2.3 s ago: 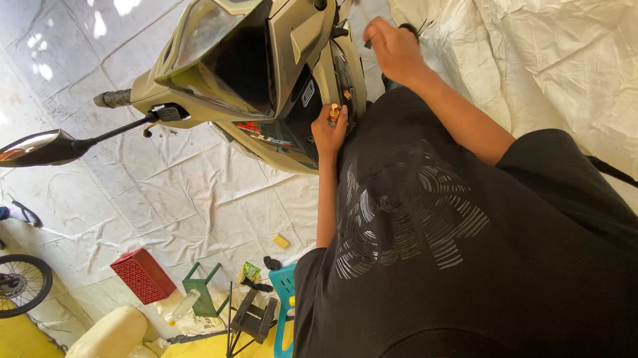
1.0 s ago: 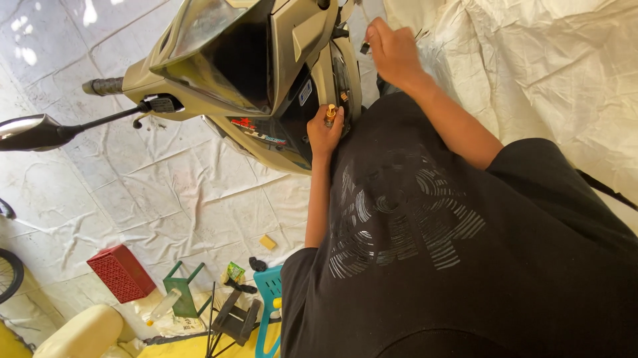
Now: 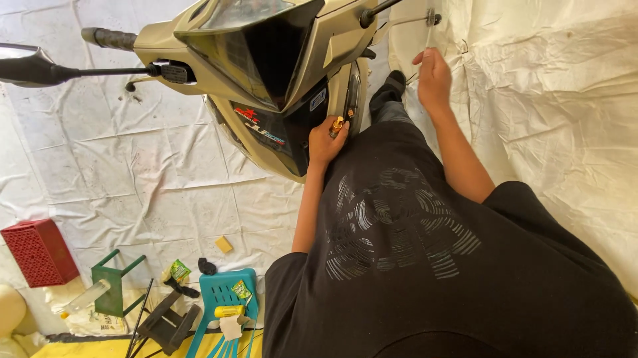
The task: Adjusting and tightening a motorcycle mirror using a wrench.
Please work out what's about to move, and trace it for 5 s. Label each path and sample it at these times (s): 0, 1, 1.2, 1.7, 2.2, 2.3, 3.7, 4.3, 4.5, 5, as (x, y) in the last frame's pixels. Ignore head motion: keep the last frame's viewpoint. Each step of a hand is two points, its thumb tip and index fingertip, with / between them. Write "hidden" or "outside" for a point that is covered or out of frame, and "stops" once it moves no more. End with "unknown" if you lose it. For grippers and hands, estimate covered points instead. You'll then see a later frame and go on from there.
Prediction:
silver metal wrench: hidden (383, 31) (378, 37) (366, 51) (370, 49) (372, 50) (378, 53) (402, 33) (373, 49) (395, 40)
small clear spray bottle with gold top: (337, 126) (323, 111) (339, 105) (364, 121) (332, 119) (334, 121) (331, 128) (322, 131) stops
left hand: (346, 125)/(339, 122) (310, 95)/(328, 105) (339, 84)/(345, 102) (366, 115)/(371, 127) (328, 114)/(341, 123) (331, 115)/(344, 122) (345, 122)/(340, 131) (331, 123)/(333, 137) stops
right hand: (427, 53)/(414, 63) (386, 50)/(380, 63) (384, 53)/(379, 65) (379, 61)/(376, 73) (382, 57)/(377, 71) (384, 58)/(379, 72) (386, 62)/(388, 74) (404, 53)/(395, 63) (379, 65)/(376, 76) (399, 62)/(389, 65)

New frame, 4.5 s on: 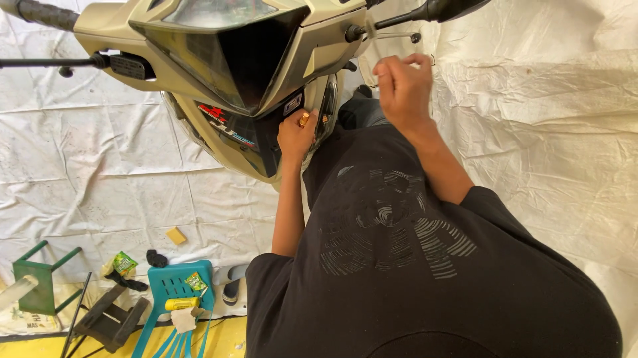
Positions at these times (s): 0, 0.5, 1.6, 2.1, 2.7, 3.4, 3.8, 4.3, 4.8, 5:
silver metal wrench: (376, 46) (402, 41) (386, 42) (403, 38) (404, 44) (409, 48) (426, 45) (420, 41) (439, 47) (440, 43)
right hand: (380, 63)/(373, 74) (403, 64)/(390, 66) (389, 64)/(378, 60) (404, 59)/(395, 55) (405, 64)/(395, 59) (412, 71)/(401, 66) (425, 68)/(412, 60) (418, 65)/(406, 60) (433, 74)/(420, 70) (437, 65)/(422, 60)

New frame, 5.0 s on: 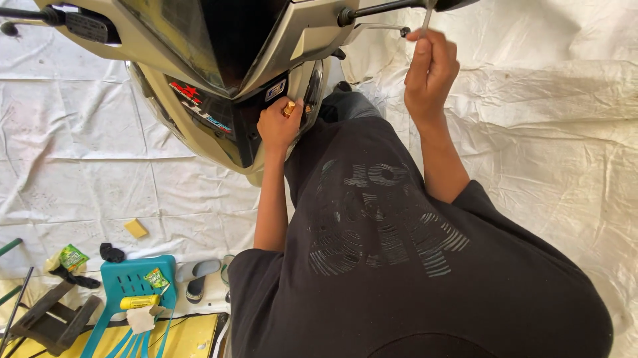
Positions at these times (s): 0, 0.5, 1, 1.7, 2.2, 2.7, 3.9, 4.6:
silver metal wrench: (427, 19) (432, 30) (436, 31) (429, 38) (412, 35) (415, 23) outside outside
small clear spray bottle with gold top: (289, 108) (290, 109) (292, 109) (289, 110) (288, 111) (291, 102) (283, 89) (286, 87)
left hand: (299, 102)/(291, 113) (301, 104)/(293, 113) (302, 103)/(294, 112) (299, 106)/(292, 114) (299, 105)/(291, 115) (301, 94)/(300, 116) (293, 77)/(296, 95) (298, 75)/(301, 98)
right hand: (422, 42)/(407, 38) (422, 57)/(411, 49) (429, 51)/(415, 47) (426, 55)/(410, 54) (414, 56)/(402, 58) (428, 38)/(418, 43) (415, 6)/(410, 11) outside/(386, 11)

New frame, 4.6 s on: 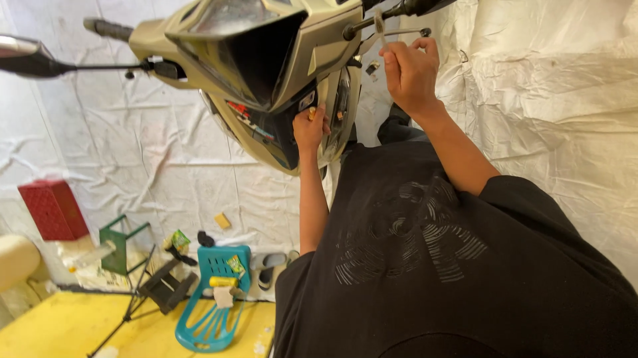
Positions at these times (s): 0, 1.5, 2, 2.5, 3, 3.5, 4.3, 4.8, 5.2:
silver metal wrench: (381, 35) (372, 58) (376, 59) (381, 51) (349, 60) (340, 67) (344, 63) (326, 90) (325, 89)
small clear spray bottle with gold top: (312, 114) (316, 119) (318, 120) (317, 128) (308, 122) (297, 121) (291, 126) (285, 129) (285, 128)
left hand: (322, 105)/(326, 123) (322, 108)/(330, 120) (324, 109)/(332, 122) (321, 111)/(328, 124) (315, 114)/(320, 126) (306, 116)/(310, 126) (299, 122)/(304, 130) (294, 123)/(297, 130) (293, 125)/(295, 130)
right hand: (387, 48)/(380, 55) (386, 63)/(390, 70) (387, 73)/(392, 83) (388, 69)/(387, 76) (356, 75)/(360, 83) (347, 76)/(347, 83) (344, 76)/(340, 85) (330, 84)/(316, 93) (330, 82)/(310, 91)

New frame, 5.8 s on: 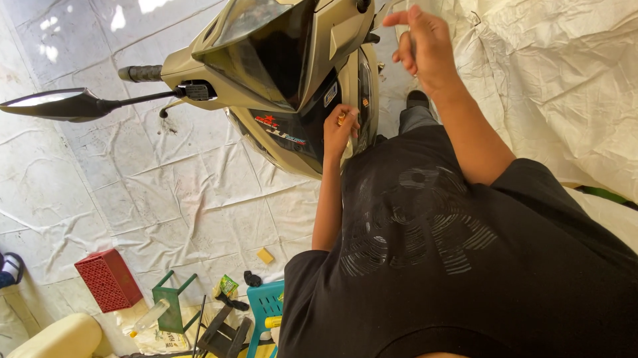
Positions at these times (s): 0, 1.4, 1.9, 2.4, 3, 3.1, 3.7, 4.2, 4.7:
silver metal wrench: (412, 38) hidden hidden hidden hidden hidden (421, 48) (403, 57) (420, 49)
small clear spray bottle with gold top: (342, 119) (464, 312) (423, 287) (398, 257) (356, 134) (354, 135) (347, 121) stops
left hand: (352, 114)/(356, 112) (357, 230)/(388, 210) (407, 297)/(470, 278) (420, 310)/(474, 299) (358, 102)/(362, 95) (356, 104)/(359, 99) (354, 115)/(353, 112) stops
right hand: (413, 11)/(386, 25) (399, 94)/(388, 99) (343, 107)/(334, 133) (352, 132)/(346, 158) (411, 24)/(403, 64) (413, 23)/(407, 62) outside/(409, 17) (397, 27)/(374, 44) (421, 13)/(407, 40)

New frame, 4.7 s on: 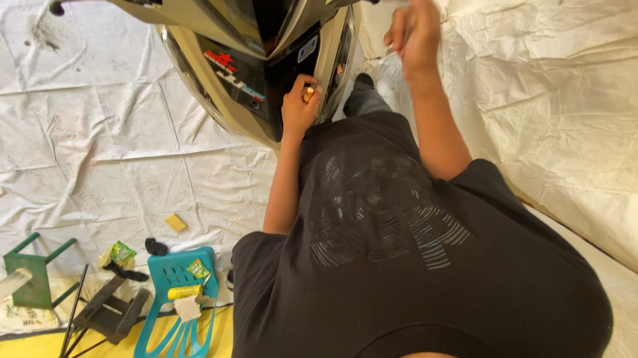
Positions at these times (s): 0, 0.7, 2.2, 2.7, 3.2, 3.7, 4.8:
silver metal wrench: (406, 35) hidden (412, 34) (383, 40) hidden hidden outside
small clear spray bottle with gold top: (308, 94) (309, 94) (310, 94) (307, 92) (308, 89) (307, 85) (287, 107)
left hand: (317, 92)/(314, 84) (318, 92)/(315, 84) (318, 92)/(314, 84) (316, 88)/(313, 82) (317, 85)/(313, 78) (316, 81)/(313, 74) (278, 80)/(282, 83)
right hand: outside/(396, 21) outside/(388, 1) outside/(395, 8) (391, 9)/(357, 16) outside outside outside

